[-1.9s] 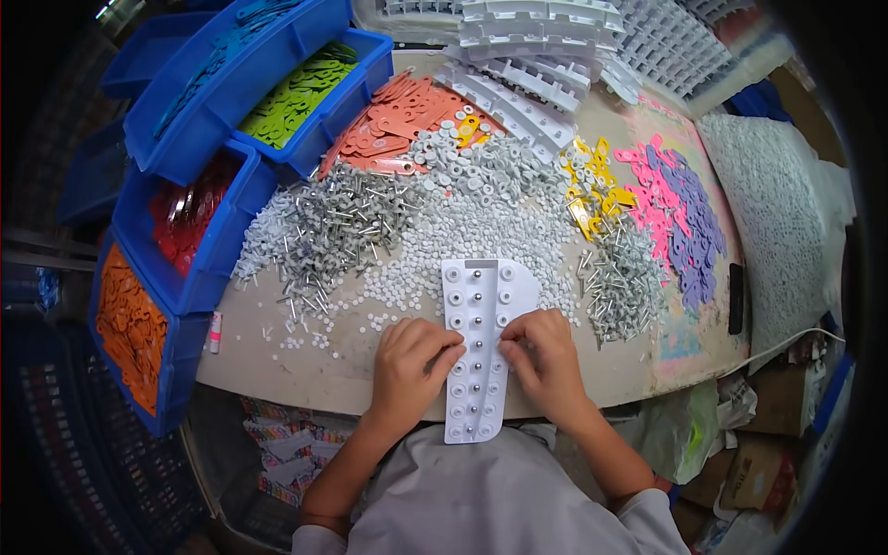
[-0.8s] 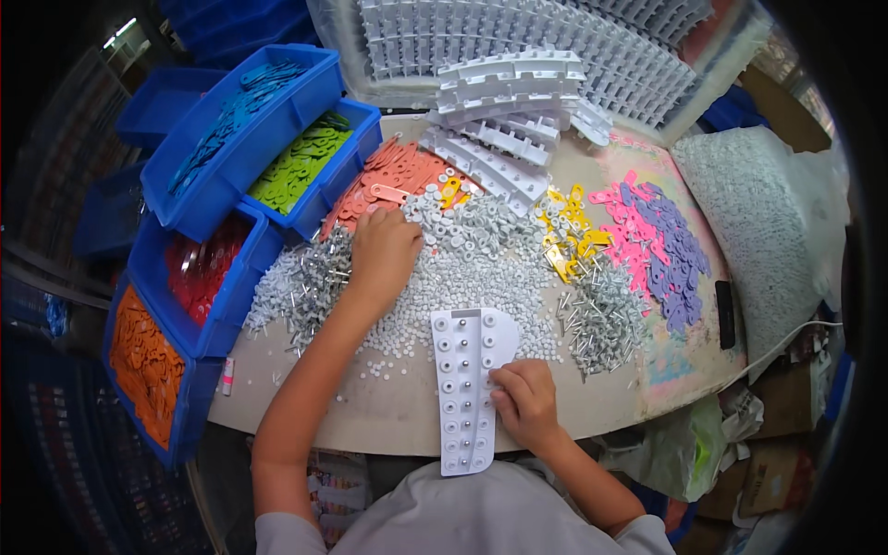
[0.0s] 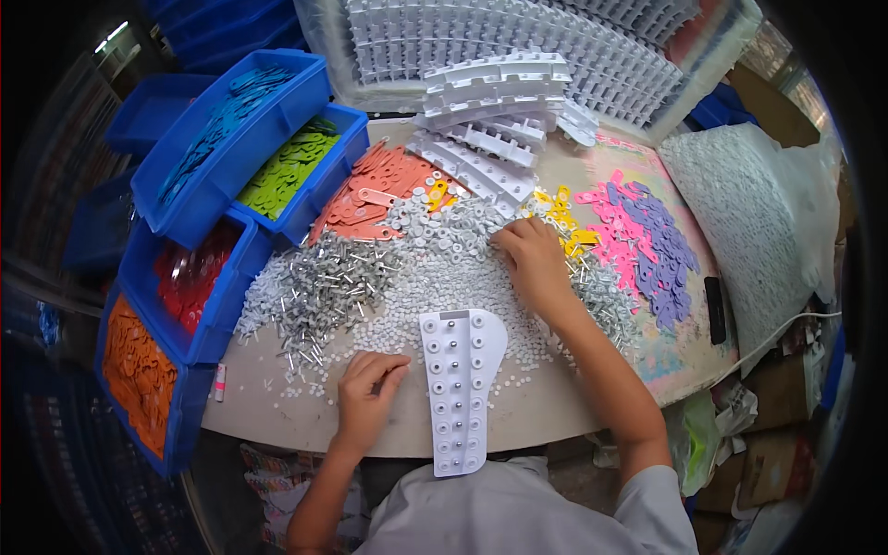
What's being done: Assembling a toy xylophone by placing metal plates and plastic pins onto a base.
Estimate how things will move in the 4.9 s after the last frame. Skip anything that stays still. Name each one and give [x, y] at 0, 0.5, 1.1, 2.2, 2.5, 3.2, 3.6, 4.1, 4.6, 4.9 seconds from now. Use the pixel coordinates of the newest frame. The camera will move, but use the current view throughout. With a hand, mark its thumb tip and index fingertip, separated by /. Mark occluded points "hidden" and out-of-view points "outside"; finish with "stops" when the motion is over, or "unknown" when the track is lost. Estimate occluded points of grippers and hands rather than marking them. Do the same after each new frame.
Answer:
left hand: [400, 369]/[401, 358] [404, 366]/[405, 359] [436, 414]/[438, 406] [440, 410]/[440, 402] [397, 365]/[395, 355] [399, 371]/[403, 368] [419, 287]/[417, 276] [455, 254]/[456, 248] [437, 379]/[441, 367] [447, 435]/[447, 428]
right hand: [506, 253]/[496, 242] [507, 246]/[494, 239] [503, 378]/[499, 370] [482, 408]/[482, 398] [480, 411]/[482, 396] [512, 326]/[515, 316] [520, 240]/[521, 235] [522, 241]/[524, 238] [507, 401]/[503, 395] [486, 428]/[482, 422]

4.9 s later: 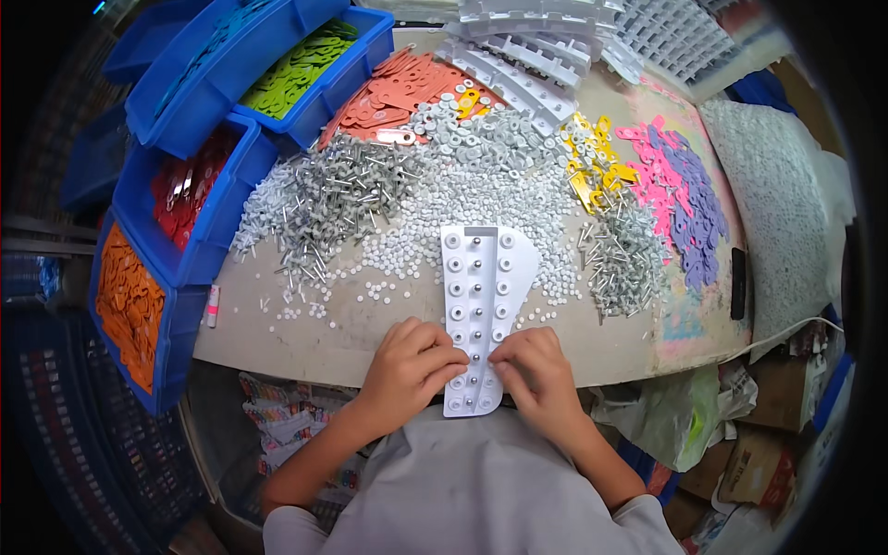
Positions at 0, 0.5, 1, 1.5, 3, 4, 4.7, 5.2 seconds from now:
left hand: [461, 371]/[461, 363] [458, 369]/[456, 361] [450, 258]/[448, 248] [475, 165]/[475, 160] [458, 383]/[461, 377] [399, 322]/[391, 302] [414, 306]/[414, 300] [415, 306]/[416, 301]
right hand: [504, 367]/[500, 360] [495, 366]/[498, 355] [501, 367]/[505, 352] [531, 345]/[527, 339] [497, 386]/[492, 377] [521, 364]/[527, 355] [515, 334]/[521, 334] [511, 334]/[518, 333]

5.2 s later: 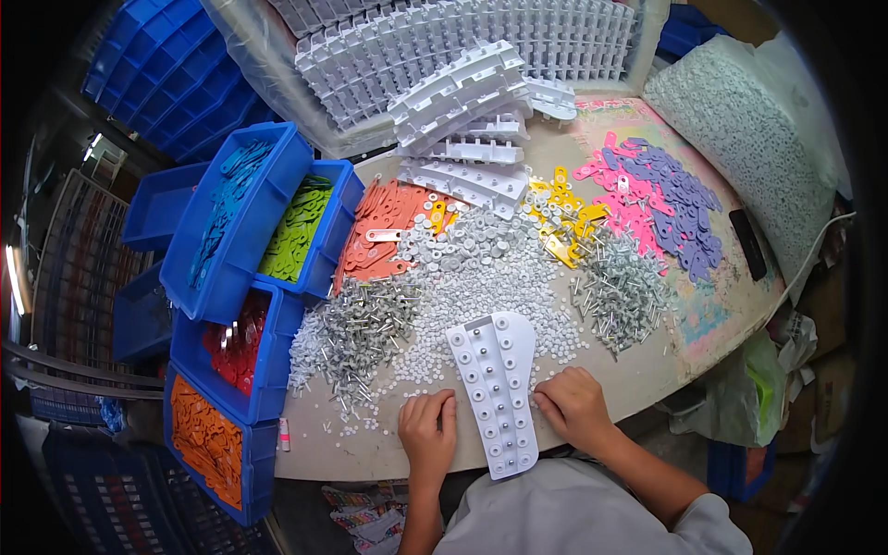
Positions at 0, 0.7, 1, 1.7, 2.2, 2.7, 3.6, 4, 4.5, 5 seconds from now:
left hand: [450, 399]/[450, 396] [451, 398]/[451, 395] [455, 402]/[453, 396] [456, 401]/[451, 392] [455, 402]/[450, 391] [454, 402]/[449, 391] [453, 398]/[447, 388] [430, 321]/[427, 307] [445, 262]/[440, 258] [445, 342]/[447, 331]
right hand: [538, 397]/[544, 395] [535, 396]/[544, 394] [536, 398]/[545, 396] [541, 391]/[546, 391] [543, 391]/[548, 389] [540, 392]/[545, 389] [522, 238]/[516, 230] [517, 243]/[508, 234] [519, 242]/[507, 230] [530, 234]/[523, 227]

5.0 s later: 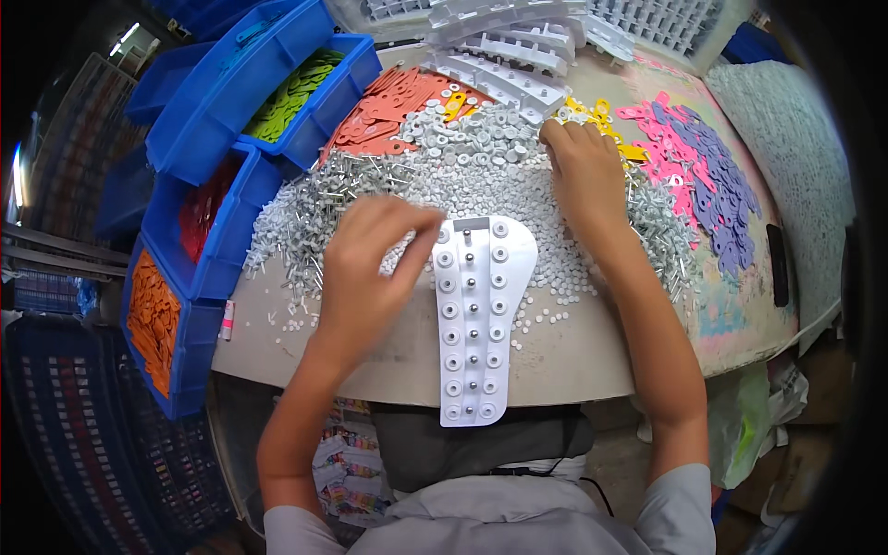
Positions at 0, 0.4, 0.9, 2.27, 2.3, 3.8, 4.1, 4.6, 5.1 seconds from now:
white xylophone base: [476, 318] [476, 318] [476, 318] [484, 287] [485, 283] [481, 298] stops
left hand: [425, 231]/[430, 216] [437, 402]/[442, 389] [467, 424]/[473, 410] [480, 403]/[445, 349] [481, 399]/[446, 344] [384, 331]/[372, 335] [298, 351]/[282, 337] [180, 358]/[171, 352] [166, 364]/[162, 364]
right hand: [556, 149]/[551, 139] [613, 134]/[612, 116] [516, 420]/[507, 412] [515, 404]/[538, 372] [518, 399]/[540, 369] [266, 272]/[242, 265] [235, 238]/[234, 218] [246, 234]/[246, 223] [181, 214]/[194, 217]

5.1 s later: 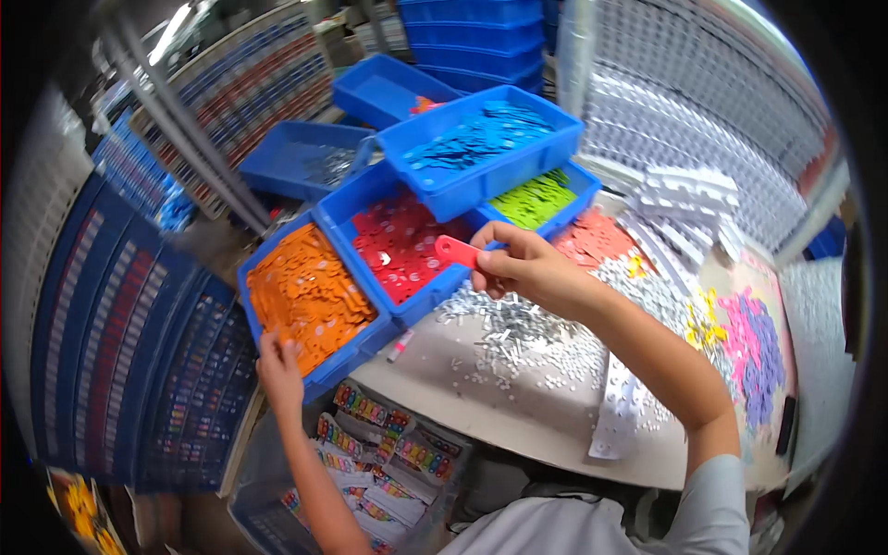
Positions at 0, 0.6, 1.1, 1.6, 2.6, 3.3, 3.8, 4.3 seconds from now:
red metal plate: [462, 254] [664, 353] [645, 346] [621, 348] stops
orange metal plate: hidden [492, 348] [547, 361] [566, 338] [613, 337] [618, 339] [618, 339] hidden
left hand: [288, 340]/[281, 336] [495, 343]/[503, 333] [551, 361]/[553, 354] [568, 335]/[566, 339] [613, 335]/[612, 305] [451, 155]/[420, 134] [473, 173]/[447, 153] [482, 174]/[451, 152]
right hand: [480, 253]/[480, 260] [673, 354]/[667, 352] [657, 353]/[665, 350] [629, 351]/[634, 346] [625, 353]/[644, 311] [627, 358]/[636, 324] [588, 292]/[585, 257] [509, 211]/[536, 182]

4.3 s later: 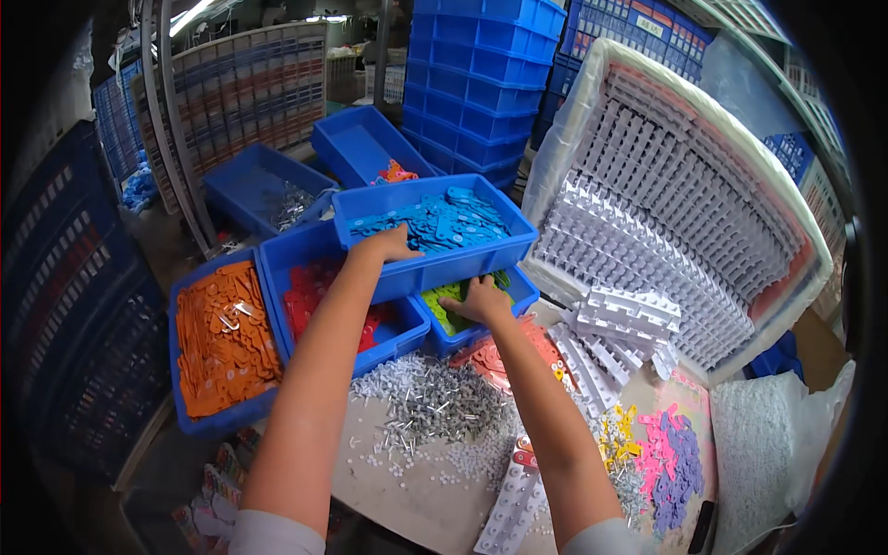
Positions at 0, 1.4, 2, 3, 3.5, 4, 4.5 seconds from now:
right hand: [440, 303]/[474, 278] [440, 300]/[473, 284] [441, 299]/[473, 286] [440, 299]/[473, 286] [448, 295]/[472, 289] [457, 297]/[474, 293] [461, 297]/[475, 292]

